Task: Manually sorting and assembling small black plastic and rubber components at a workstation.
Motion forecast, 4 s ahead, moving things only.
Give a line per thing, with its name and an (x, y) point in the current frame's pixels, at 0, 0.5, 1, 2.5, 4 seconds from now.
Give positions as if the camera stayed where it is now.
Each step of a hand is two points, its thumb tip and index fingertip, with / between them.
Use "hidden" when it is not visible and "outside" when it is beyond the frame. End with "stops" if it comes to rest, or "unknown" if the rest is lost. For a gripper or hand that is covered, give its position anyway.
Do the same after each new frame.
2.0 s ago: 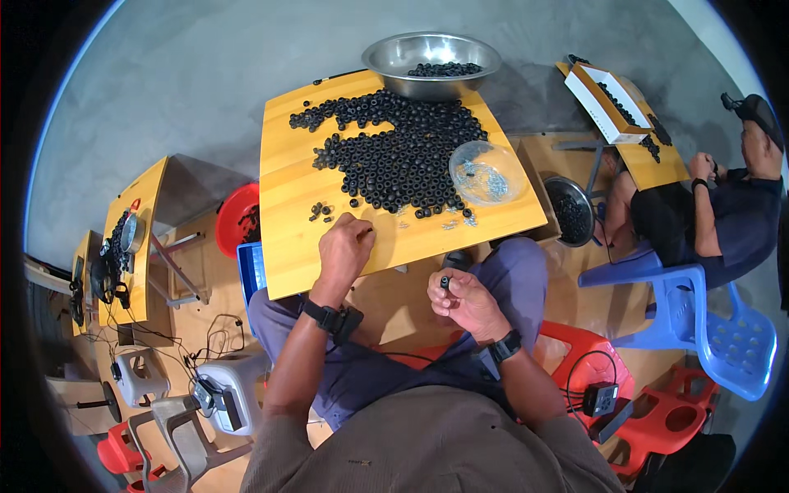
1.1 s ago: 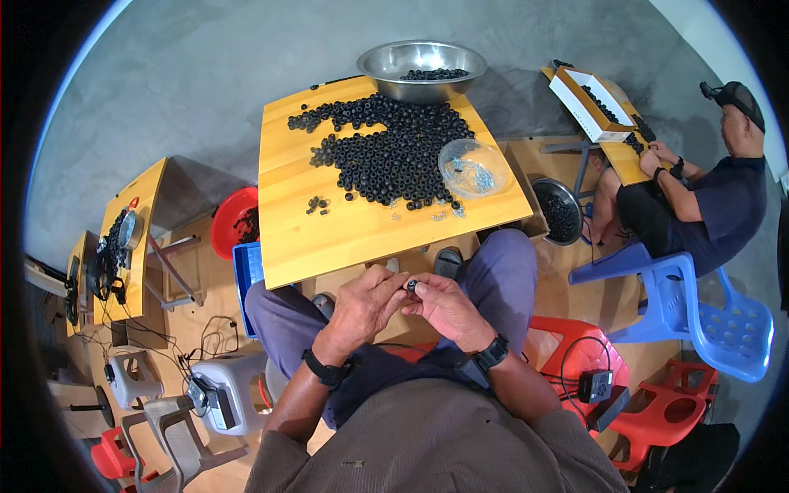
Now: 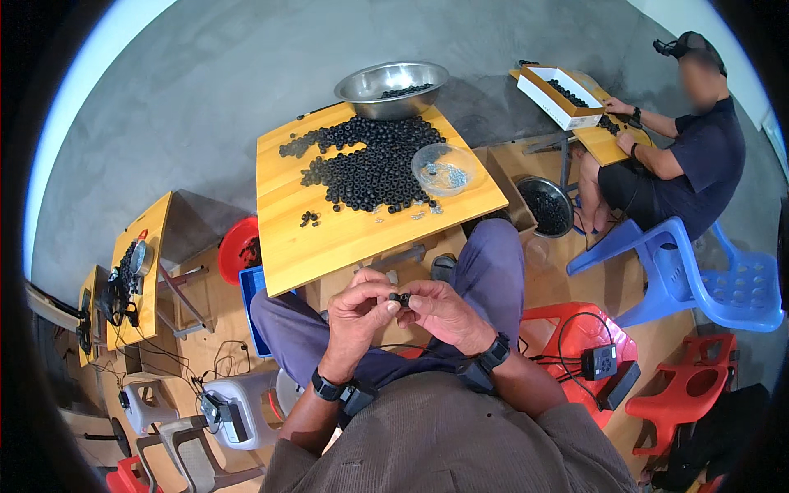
left hand: (395, 308)/(395, 294) (403, 312)/(401, 301) (406, 314)/(404, 304) (426, 282)/(427, 286) (341, 225)/(336, 220)
right hand: (415, 301)/(396, 295) (415, 305)/(398, 304) (413, 304)/(397, 305) (415, 309)/(408, 308) (491, 220)/(489, 216)

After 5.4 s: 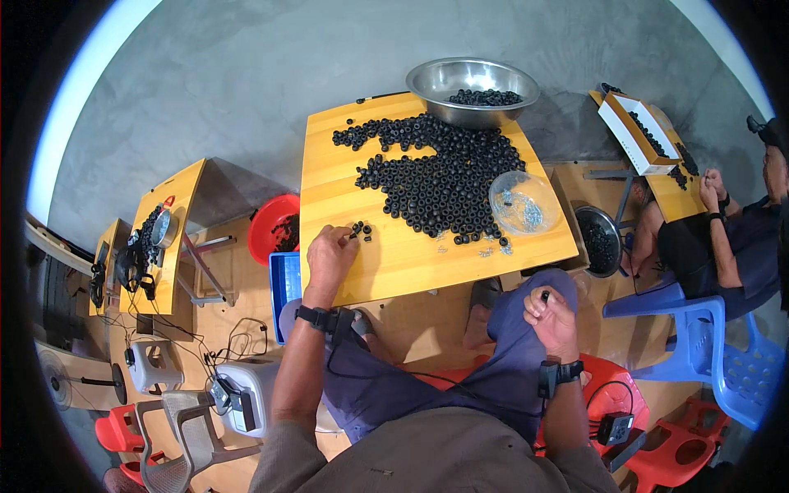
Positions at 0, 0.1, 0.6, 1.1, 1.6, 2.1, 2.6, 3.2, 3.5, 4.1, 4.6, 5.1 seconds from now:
black rubber ring: (545, 296) (543, 296) (537, 295) (540, 297) (540, 299) (540, 300) (518, 303) (510, 312) (507, 312) (500, 313) (497, 309) (484, 326)
small black plastic insert: hidden hidden hidden hidden hidden hidden (421, 251) (421, 251) (421, 251) (431, 261) (438, 268) (483, 331)
left hand: (351, 245)/(346, 238) (354, 245)/(350, 239) (403, 265)/(399, 262) (432, 256)/(430, 256) (429, 246)/(426, 248) (438, 246)/(435, 248) (500, 316)/(502, 308) (503, 323)/(502, 317) (500, 321)/(498, 314) (424, 265)/(421, 259) (424, 275)/(423, 270) (469, 334)/(475, 324)
right hand: (551, 297)/(540, 301) (550, 297)/(540, 303) (543, 297)/(533, 304) (548, 301)/(533, 305) (547, 301)/(532, 303) (549, 301)/(534, 308) (523, 307)/(512, 303) (512, 313)/(502, 311) (508, 315)/(499, 315) (506, 313)/(494, 318) (504, 311)/(490, 314) (492, 329)/(480, 328)

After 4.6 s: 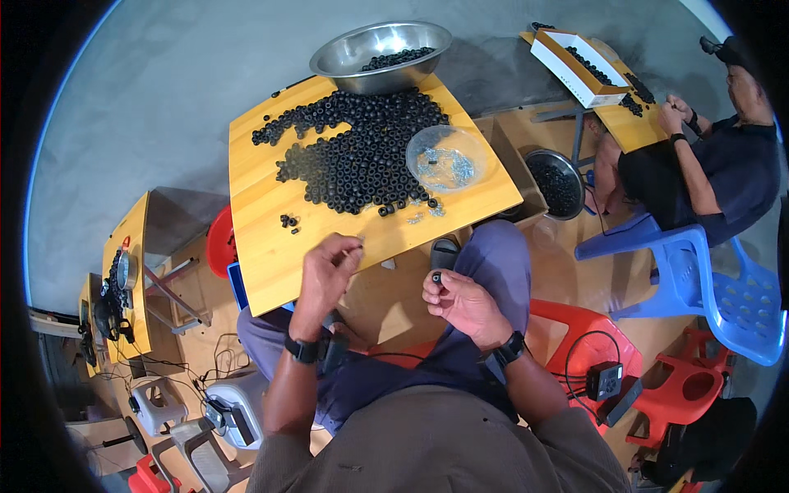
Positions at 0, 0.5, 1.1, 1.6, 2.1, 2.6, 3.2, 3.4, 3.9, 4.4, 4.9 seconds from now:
black rubber ring: (436, 277) (421, 300) (423, 319) (428, 325) (429, 329) (428, 337) (438, 323) (440, 318) (447, 308) hidden hidden
small black plastic insert: (360, 248) (403, 311) (408, 344) (428, 356) (429, 351) hidden hidden hidden hidden hidden hidden
left hand: (354, 256)/(353, 251) (403, 312)/(407, 301) (406, 333)/(402, 325) (422, 343)/(420, 332) (425, 342)/(419, 335) (433, 349)/(426, 340) (437, 325)/(435, 334) (437, 319)/(438, 328) (445, 317)/(444, 312) (348, 304)/(346, 300) (286, 225)/(282, 215)
right hand: (445, 278)/(430, 284) (431, 301)/(417, 303) (437, 322)/(414, 321) (445, 325)/(424, 324) (442, 327)/(420, 327) (436, 332)/(423, 344) (428, 336)/(418, 345) (427, 337)/(420, 343) (448, 314)/(436, 310) (544, 178)/(542, 176) (516, 226)/(512, 220)

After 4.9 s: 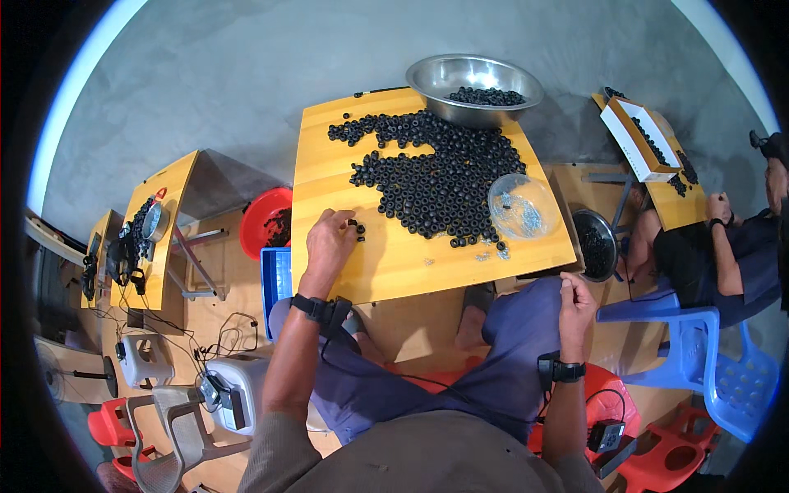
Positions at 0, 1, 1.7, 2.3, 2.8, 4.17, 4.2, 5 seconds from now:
black rubber ring: hidden (378, 233) (428, 290) (434, 308) (458, 308) (533, 297) stops
left hand: (350, 230)/(348, 219) (378, 239)/(373, 234) (420, 299)/(422, 283) (428, 319)/(437, 296) (427, 311)/(431, 297) (410, 253)/(410, 248) (408, 251)/(408, 245) (426, 252)/(424, 246)
right hand: (565, 282)/(562, 276) (458, 297)/(451, 292) (437, 294)/(427, 284) (440, 309)/(427, 302) (461, 310)/(448, 311) (543, 300)/(526, 306) stops

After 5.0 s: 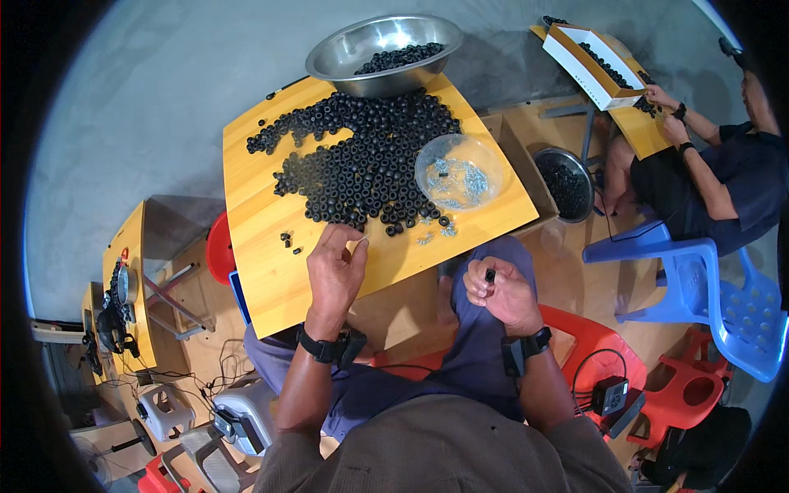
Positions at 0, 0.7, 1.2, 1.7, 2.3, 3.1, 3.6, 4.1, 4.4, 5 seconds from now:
black rubber ring: (489, 274) (492, 275) (454, 279) (408, 303) (411, 308) (444, 295) (463, 287) (440, 299) (423, 316) (415, 333)
small black plastic insert: (297, 250) (297, 250) (297, 250) (297, 250) (297, 250) (297, 250) (297, 250) (319, 262) (393, 317) (394, 336)
left hand: (363, 248)/(358, 243) (359, 251)/(354, 244) (373, 280)/(371, 278) (391, 314)/(393, 303) (394, 315)/(391, 308) (407, 336)/(401, 304) (279, 268)/(277, 261) (318, 268)/(317, 266) (393, 323)/(393, 312) (396, 341)/(398, 331)
right hand: (500, 278)/(482, 284) (500, 279)/(484, 284) (457, 281)/(444, 284) (413, 307)/(396, 301) (423, 310)/(404, 306) (413, 306)/(392, 304) (472, 289)/(455, 293) (449, 301)/(429, 304) (433, 316)/(411, 315) (425, 334)/(403, 331)

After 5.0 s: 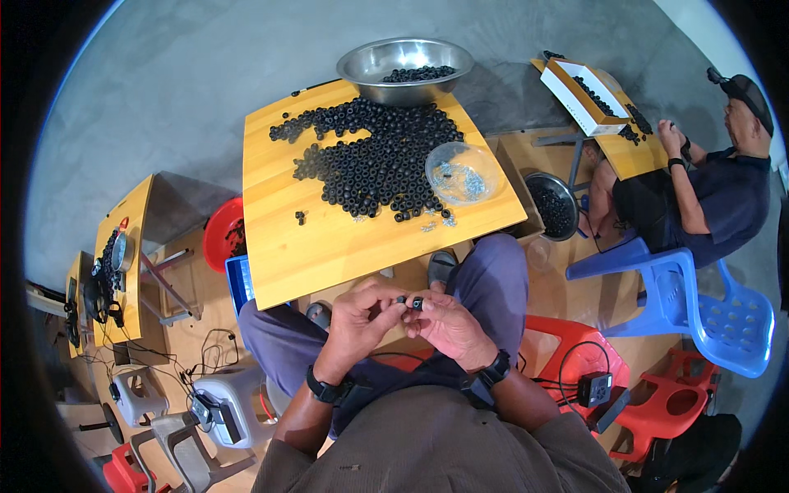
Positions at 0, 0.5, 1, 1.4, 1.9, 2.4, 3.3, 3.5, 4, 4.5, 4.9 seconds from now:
left hand: (399, 309)/(402, 299) (388, 317)/(391, 306) (399, 322)/(399, 313) (402, 319)/(401, 310) (404, 317)/(402, 307) (409, 323)/(411, 310) (426, 306)/(419, 318) (441, 308)/(435, 312) (411, 320)/(409, 311) (224, 329)/(235, 329) (263, 336)/(275, 339)
right hand: (426, 305)/(406, 302) (417, 314)/(396, 316) (418, 314)/(394, 313) (417, 311)/(395, 310) (417, 309)/(398, 311) (416, 315)/(401, 316) (412, 330)/(408, 332) (424, 324)/(420, 329) (508, 265)/(493, 255) (529, 209)/(528, 201) (513, 235)/(506, 231)

